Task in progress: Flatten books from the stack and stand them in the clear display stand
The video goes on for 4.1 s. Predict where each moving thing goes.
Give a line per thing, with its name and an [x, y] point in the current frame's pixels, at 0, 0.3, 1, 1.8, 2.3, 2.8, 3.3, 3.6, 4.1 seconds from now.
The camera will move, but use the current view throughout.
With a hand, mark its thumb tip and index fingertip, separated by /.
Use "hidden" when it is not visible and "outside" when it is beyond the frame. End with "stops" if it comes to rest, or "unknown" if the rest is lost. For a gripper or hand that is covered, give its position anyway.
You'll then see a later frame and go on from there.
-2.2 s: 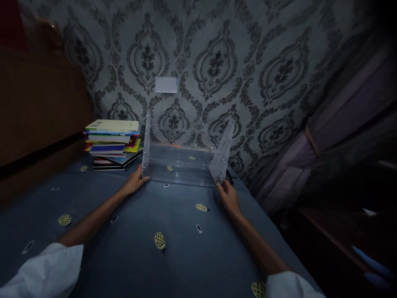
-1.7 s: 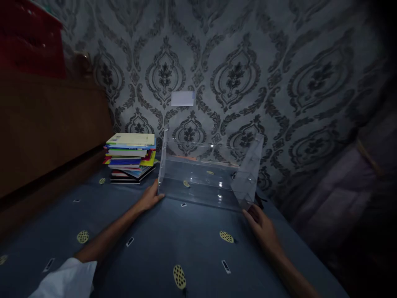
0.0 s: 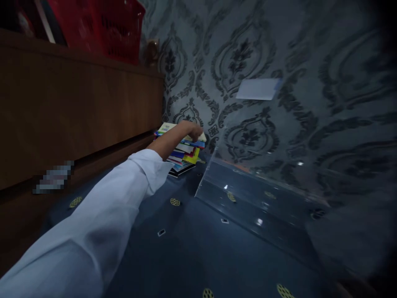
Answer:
cream and green paperback book: [174, 130] [175, 130] [180, 127] [156, 206] [157, 213] [195, 269] outside stops
left hand: [193, 141]/[199, 139] [194, 141]/[200, 138] [190, 131]/[191, 132] [141, 203]/[145, 194] [149, 205]/[152, 193] [178, 254]/[184, 231] [224, 267]/[229, 260] [221, 248]/[226, 237] [221, 252]/[225, 237]

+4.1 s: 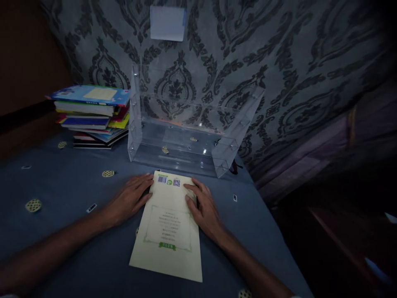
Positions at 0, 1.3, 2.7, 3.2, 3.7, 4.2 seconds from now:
left hand: [150, 195]/[156, 182] [188, 192]/[197, 186] [151, 176]/[161, 170] [147, 175]/[159, 164] [150, 175]/[159, 167] [150, 176]/[160, 171]
right hand: [188, 197]/[183, 186] [197, 190]/[197, 173] [179, 198]/[171, 190] [150, 191]/[141, 185] [138, 260]/[127, 237] [151, 267]/[137, 238]

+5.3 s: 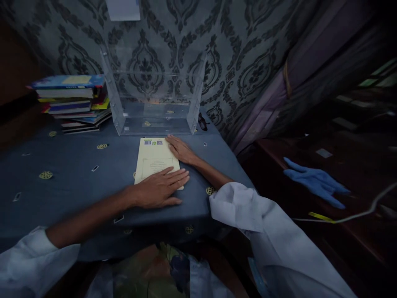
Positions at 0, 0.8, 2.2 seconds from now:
left hand: [182, 202]/[188, 178] [182, 197]/[193, 181] [153, 154]/[154, 144]
right hand: [168, 145]/[164, 139] [169, 146]/[164, 139] [173, 171]/[168, 159]

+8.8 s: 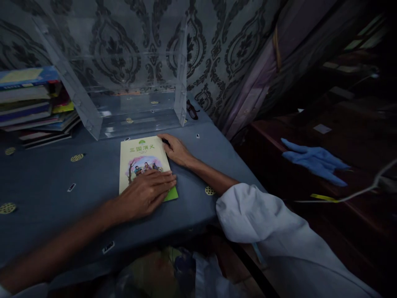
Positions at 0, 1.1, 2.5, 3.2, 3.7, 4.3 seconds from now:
left hand: [168, 190]/[180, 184] [136, 191]/[149, 174] [134, 154]/[134, 143] [155, 149]/[156, 138] [159, 155]/[162, 142] [165, 185]/[169, 167]
right hand: [164, 144]/[156, 136] [158, 147]/[152, 141] [153, 147]/[148, 140] [157, 148]/[151, 138] [162, 156]/[153, 144] [173, 186]/[162, 170]

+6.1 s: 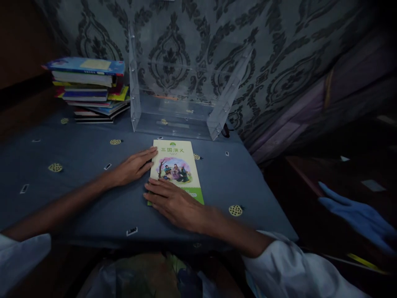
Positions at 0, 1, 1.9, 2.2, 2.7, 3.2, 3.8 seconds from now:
left hand: [153, 163]/[159, 152] [152, 181]/[160, 167] [161, 149]/[162, 142] [160, 149]/[163, 142] [181, 152]/[183, 144] [185, 153]/[188, 144] [179, 166]/[181, 153]
right hand: [152, 204]/[142, 197] [169, 204]/[157, 189] [185, 150]/[183, 143] [185, 158]/[183, 148] [187, 161]/[183, 149] [186, 162]/[183, 151] [184, 179]/[183, 161]

